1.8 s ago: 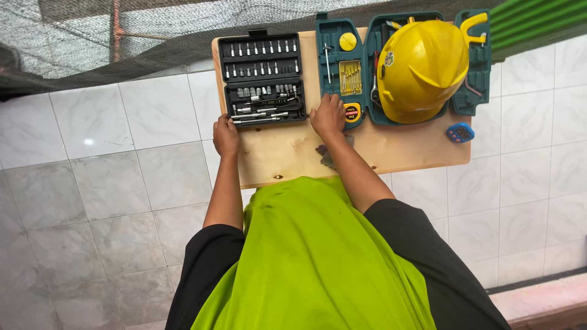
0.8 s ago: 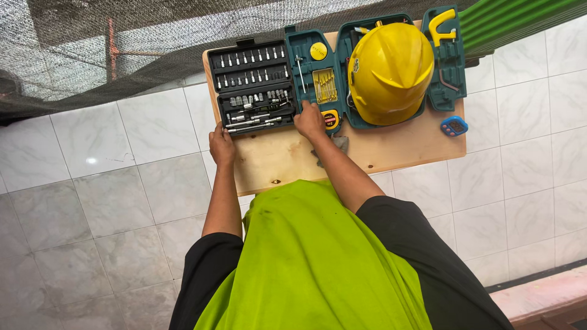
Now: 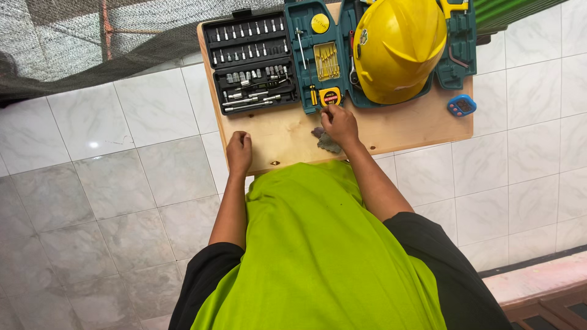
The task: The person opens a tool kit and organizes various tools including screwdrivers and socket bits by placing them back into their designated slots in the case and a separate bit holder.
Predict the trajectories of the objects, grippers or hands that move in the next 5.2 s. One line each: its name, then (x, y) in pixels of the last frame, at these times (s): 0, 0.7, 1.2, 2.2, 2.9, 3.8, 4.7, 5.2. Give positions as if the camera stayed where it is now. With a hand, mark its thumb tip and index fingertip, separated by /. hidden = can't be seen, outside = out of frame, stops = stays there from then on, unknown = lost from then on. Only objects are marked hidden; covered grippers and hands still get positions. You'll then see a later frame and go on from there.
gray-purple cloth: (327, 140) (307, 133) (301, 130) (344, 100) (347, 106) (347, 95) stops
left hand: (247, 134)/(246, 134) (286, 144)/(279, 131) (278, 131)/(282, 127) (261, 135)/(255, 138) (268, 126)/(260, 138) (253, 85)/(254, 83) (247, 85)/(253, 82) (267, 113)/(259, 113)
right hand: (323, 115)/(323, 113) (317, 132)/(313, 125) (319, 120)/(314, 121) (352, 102)/(351, 93) (358, 101)/(362, 96) (335, 120)/(343, 101) (330, 120)/(335, 102) (302, 101)/(302, 89)

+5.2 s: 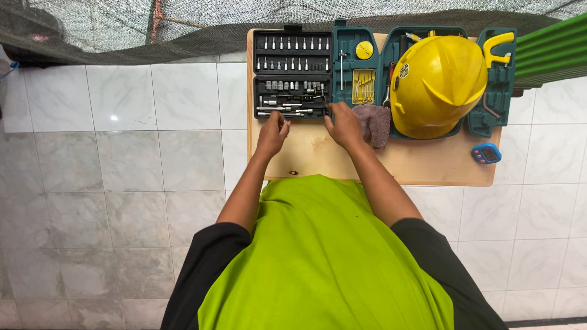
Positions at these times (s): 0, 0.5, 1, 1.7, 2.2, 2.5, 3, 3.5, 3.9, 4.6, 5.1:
small chrome socket: (282, 121) (281, 138) (283, 143) (282, 140) (283, 141) (281, 141) (285, 139) (285, 142) (288, 139) (299, 133) (306, 129)
small chrome socket: hidden hidden hidden hidden hidden hidden hidden hidden (313, 101) (312, 118) (312, 128)
left hand: (289, 123)/(281, 122) (284, 137)/(281, 139) (287, 142)/(282, 141) (287, 140)/(288, 137) (288, 141)/(287, 142) (287, 141)/(284, 142) (288, 138)/(286, 136) (292, 141)/(291, 139) (294, 138)/(292, 137) (303, 134)/(298, 133) (302, 128)/(303, 125)
right hand: (326, 118)/(328, 106) (312, 92)/(306, 87) (314, 92)/(311, 91) (309, 94)/(303, 93) (305, 100)/(306, 92) (309, 94)/(311, 96) (319, 101)/(320, 96) (320, 103)/(323, 96) (317, 98)/(323, 97) (311, 134)/(317, 136) (312, 131)/(315, 126)

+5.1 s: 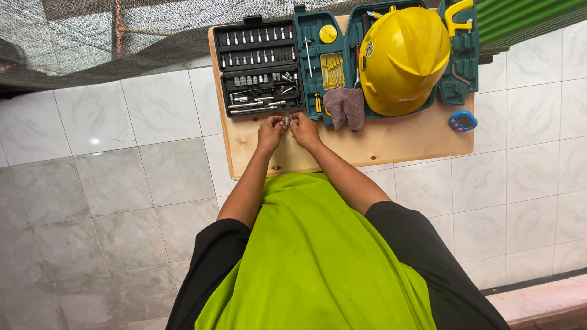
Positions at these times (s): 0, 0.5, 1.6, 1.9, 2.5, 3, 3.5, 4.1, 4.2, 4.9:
left hand: (281, 122)/(282, 118) (275, 121)/(278, 117) (255, 115)/(257, 117) (255, 115)/(257, 118) (268, 125)/(271, 126) (262, 118)/(272, 119) (262, 115)/(274, 118) (253, 110)/(267, 118) (251, 111)/(265, 119) (250, 113)/(254, 119)
right hand: (292, 123)/(294, 117) (291, 119)/(293, 114) (271, 84)/(266, 84) (273, 79)/(274, 79) (290, 124)/(295, 121) (281, 118)/(289, 115) (288, 126)/(290, 123) (288, 121)/(289, 119) (289, 121)/(290, 119) (264, 89)/(261, 79)

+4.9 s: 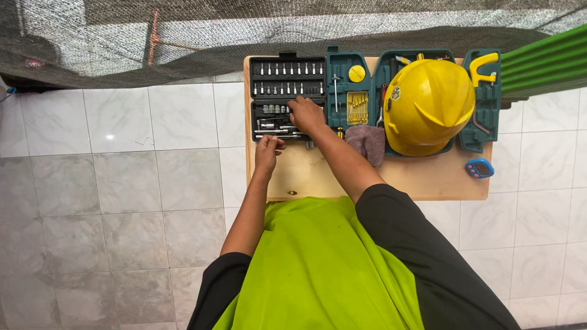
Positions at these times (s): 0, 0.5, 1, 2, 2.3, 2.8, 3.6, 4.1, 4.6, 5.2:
left hand: (275, 137)/(278, 142) (273, 139)/(277, 143) (274, 139)/(278, 143) (280, 151)/(284, 152) (278, 149)/(282, 149) (273, 148)/(277, 149) stops
right hand: (292, 115)/(290, 106) (286, 115)/(289, 107) (290, 112)/(291, 105) (301, 147)/(304, 143) (288, 121)/(291, 113) (288, 108)/(289, 106) (300, 153)/(302, 146) (283, 115)/(284, 105) (283, 114)/(285, 103) (297, 149)/(297, 144)

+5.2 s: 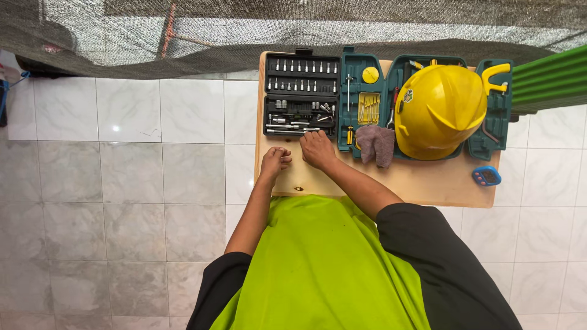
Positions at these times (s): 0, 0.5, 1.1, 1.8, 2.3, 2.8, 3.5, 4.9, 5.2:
large chrome socket: hidden hidden hidden (286, 109) (296, 142) (296, 148) stops
large chrome socket: hidden hidden hidden hidden hidden hidden (284, 109) (291, 143) (291, 151)
left hand: (281, 149)/(285, 151) (283, 149)/(287, 151) (274, 146)/(289, 149) (263, 148)/(278, 149) (265, 146)/(279, 149) (267, 148)/(281, 152) (264, 152)/(278, 154) (268, 149)/(282, 153) (271, 147)/(284, 152)
right hand: (305, 148)/(305, 144) (308, 148)/(310, 141) (291, 117)/(293, 105) (291, 116)/(294, 103) (301, 150)/(302, 147) (288, 124)/(293, 112) (286, 111)/(288, 103) (295, 153)/(295, 147) (298, 159)/(299, 151)

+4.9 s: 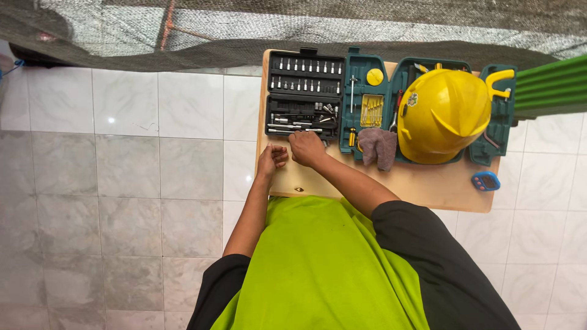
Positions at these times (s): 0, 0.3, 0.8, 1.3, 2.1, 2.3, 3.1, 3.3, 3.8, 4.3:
right hand: (295, 148)/(295, 143) (298, 154)/(299, 146) (296, 162)/(296, 152) (299, 162)/(298, 154) (311, 126)/(315, 122) (313, 112)/(314, 105) (314, 106)/(313, 103) (314, 107)/(312, 103) (314, 110)/(313, 104) (313, 143)/(315, 135)

